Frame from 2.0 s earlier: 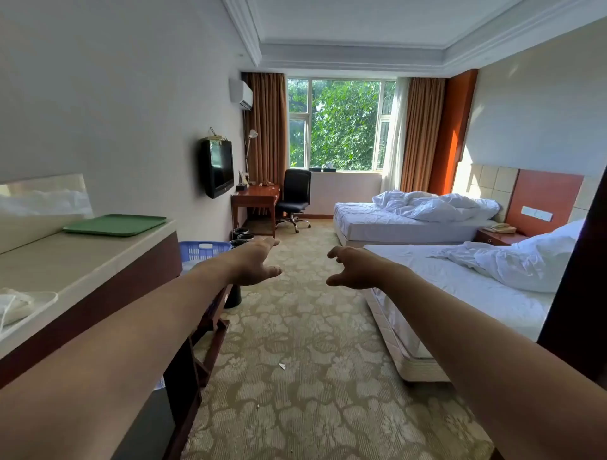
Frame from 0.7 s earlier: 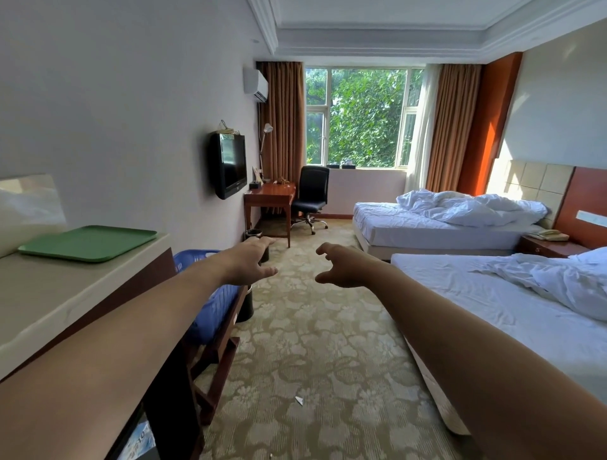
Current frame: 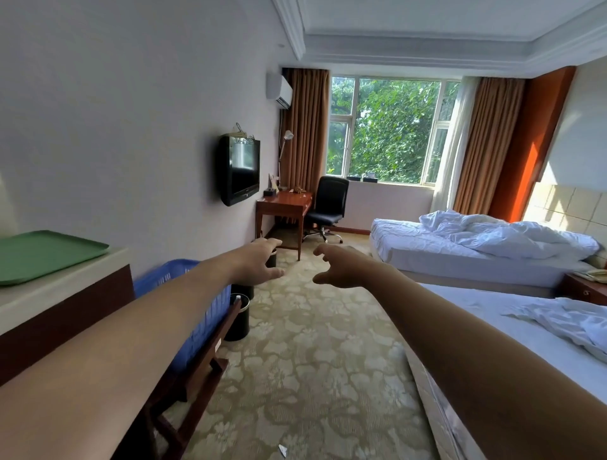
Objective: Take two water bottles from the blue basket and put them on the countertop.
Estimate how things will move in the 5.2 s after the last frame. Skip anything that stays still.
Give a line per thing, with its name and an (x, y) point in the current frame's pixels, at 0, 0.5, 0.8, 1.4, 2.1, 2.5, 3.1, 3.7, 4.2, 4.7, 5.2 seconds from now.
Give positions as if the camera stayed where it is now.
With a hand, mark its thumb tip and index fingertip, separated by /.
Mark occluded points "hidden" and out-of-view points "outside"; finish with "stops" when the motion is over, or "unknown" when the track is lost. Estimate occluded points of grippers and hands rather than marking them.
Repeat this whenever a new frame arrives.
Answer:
left hand: (284, 271)/(280, 238) (297, 259)/(292, 234) (292, 243)/(288, 223) (262, 225)/(257, 209) (235, 215)/(226, 203) (226, 217)/(213, 206) (183, 212)/(169, 202) (158, 234)/(143, 228) (163, 272)/(148, 272) (166, 303)/(160, 305) (158, 299)/(160, 304)
right hand: (312, 278)/(315, 250) (317, 267)/(315, 247) (306, 249)/(306, 234) (271, 227)/(271, 211) (246, 215)/(243, 203) (234, 216)/(228, 206) (192, 210)/(185, 201) (166, 233)/(158, 227) (170, 269)/(163, 268) (174, 301)/(166, 302) (163, 295)/(154, 301)

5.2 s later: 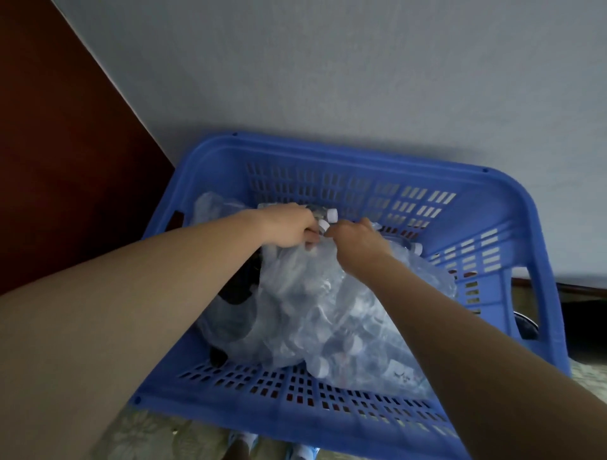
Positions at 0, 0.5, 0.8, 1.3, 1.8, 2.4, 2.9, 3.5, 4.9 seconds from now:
translucent plastic bag: (321, 305) (315, 329) (335, 350) (377, 348) (391, 345) (399, 339) (371, 331) (376, 328) hidden
clear water bottle with white cap: hidden (296, 240) (296, 240) (296, 240) (296, 240) (306, 248) (301, 245) (289, 235) hidden
left hand: (320, 236)/(309, 249) (319, 257)/(310, 275) (330, 274)/(324, 296) (357, 290)/(349, 310) (365, 293)/(371, 296) (304, 282)/(293, 241) (305, 277)/(288, 247) (309, 270)/(285, 253) unknown
right hand: (347, 238)/(329, 227) (346, 245)/(336, 239) (352, 260)/(338, 251) (364, 265)/(353, 261) (360, 270)/(353, 262) (375, 273)/(380, 268) (343, 261)/(336, 242) (335, 295)/(327, 267) unknown

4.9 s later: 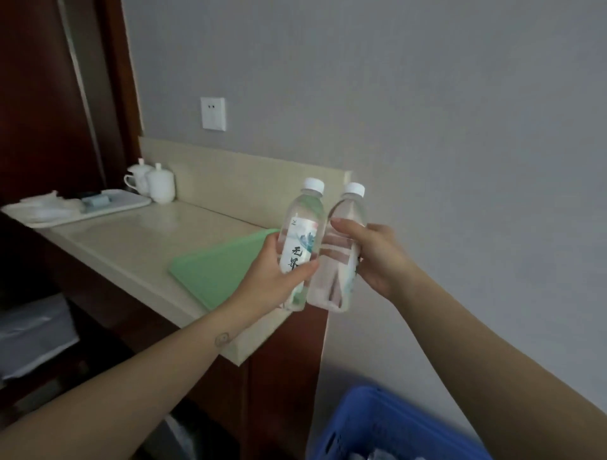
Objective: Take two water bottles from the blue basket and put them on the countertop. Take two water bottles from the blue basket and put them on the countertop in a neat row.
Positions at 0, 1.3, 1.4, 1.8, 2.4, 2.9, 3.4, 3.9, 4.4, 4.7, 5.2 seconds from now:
clear water bottle with white cap: (300, 245) (149, 175) (153, 175) (171, 173) (185, 183) (188, 184) (187, 184) (181, 180) (189, 184) stops
clear water bottle with white cap: (340, 249) (173, 176) (175, 178) (187, 178) (198, 186) stops
left hand: (314, 261)/(300, 240) (160, 183)/(154, 168) (163, 184)/(157, 169) (179, 183)/(173, 171) (191, 193)/(189, 179) (193, 192)/(190, 180) (193, 192)/(189, 179) (191, 178)/(184, 160) (204, 171)/(207, 154) (262, 209)/(274, 178) outside/(505, 436)
right hand: (330, 226)/(328, 231) (163, 164)/(176, 155) (164, 167)/(178, 157) (180, 170)/(194, 163) (192, 179)/(210, 170) (194, 178)/(211, 170) (192, 177)/(211, 171) (191, 174)/(216, 172) (229, 173)/(242, 173) (295, 212)/(312, 210) outside

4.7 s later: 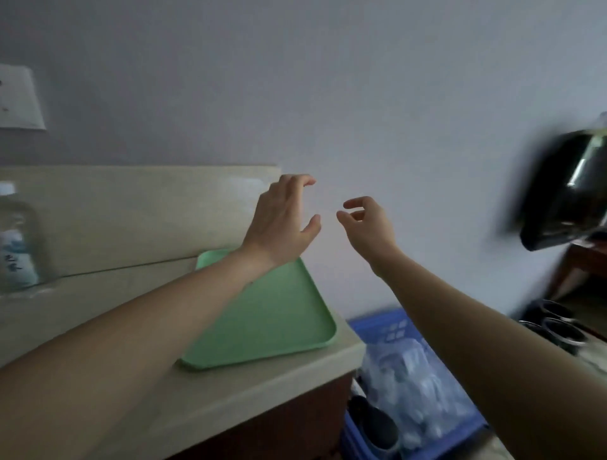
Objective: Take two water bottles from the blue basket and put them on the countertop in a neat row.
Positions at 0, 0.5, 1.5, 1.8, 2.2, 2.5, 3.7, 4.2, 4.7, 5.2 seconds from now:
translucent plastic bag: (410, 384) (410, 384) (410, 384) (410, 384) (416, 397) (421, 391) (421, 391) hidden hidden hidden
clear water bottle with white cap: hidden hidden hidden hidden (352, 376) (346, 375) (344, 287) (362, 247) (397, 259) (247, 341)
clear water bottle with white cap: hidden hidden hidden hidden (373, 369) (372, 373) (361, 313) (380, 241) (384, 244) (246, 286)
left hand: (315, 218)/(307, 184) (504, 303)/(483, 264) (393, 347)/(377, 332) (367, 346)/(357, 335) (389, 388)/(393, 395) (360, 388)/(360, 379) (345, 294)/(334, 290) (346, 244)/(347, 249) (368, 240)/(344, 236) (205, 294)/(149, 274)
right hand: (339, 209)/(343, 204) (539, 303)/(537, 296) (425, 341)/(421, 340) (395, 337)/(389, 334) (384, 369)/(375, 369) (382, 388)/(368, 383) (372, 326)/(367, 307) (391, 241)/(366, 251) (411, 258)/(353, 243) (256, 322)/(219, 298)

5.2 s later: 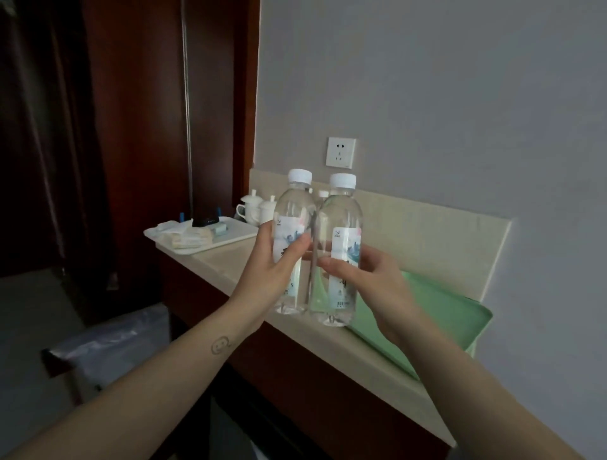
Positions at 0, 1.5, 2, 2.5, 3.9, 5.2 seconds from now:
clear water bottle with white cap: (293, 243) (328, 215) (295, 194) (295, 194) (295, 194) (317, 214)
clear water bottle with white cap: (337, 250) (366, 238) (369, 241) (365, 238) (345, 231) (345, 231)
left hand: (307, 233)/(300, 220) (353, 231)/(344, 209) (308, 203)/(298, 183) (300, 231)/(295, 206) (300, 233)/(297, 205) (309, 236)/(295, 198)
right hand: (322, 261)/(321, 247) (349, 242)/(366, 234) (345, 253)/(374, 238) (344, 253)/(365, 243) (313, 200)/(320, 191) (329, 201)/(342, 197)

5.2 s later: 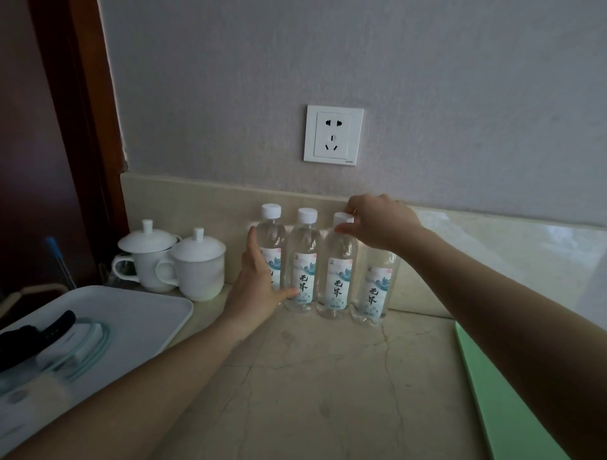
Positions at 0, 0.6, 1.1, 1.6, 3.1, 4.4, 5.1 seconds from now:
left hand: (298, 292)/(252, 225) (329, 311)/(344, 286) (333, 310)/(347, 293) (280, 263)/(266, 246) (448, 298)/(436, 235) unknown
right hand: (332, 227)/(346, 213) (377, 242)/(376, 221) (369, 236)/(368, 216) (373, 239)/(373, 215) (480, 259)/(489, 247) unknown

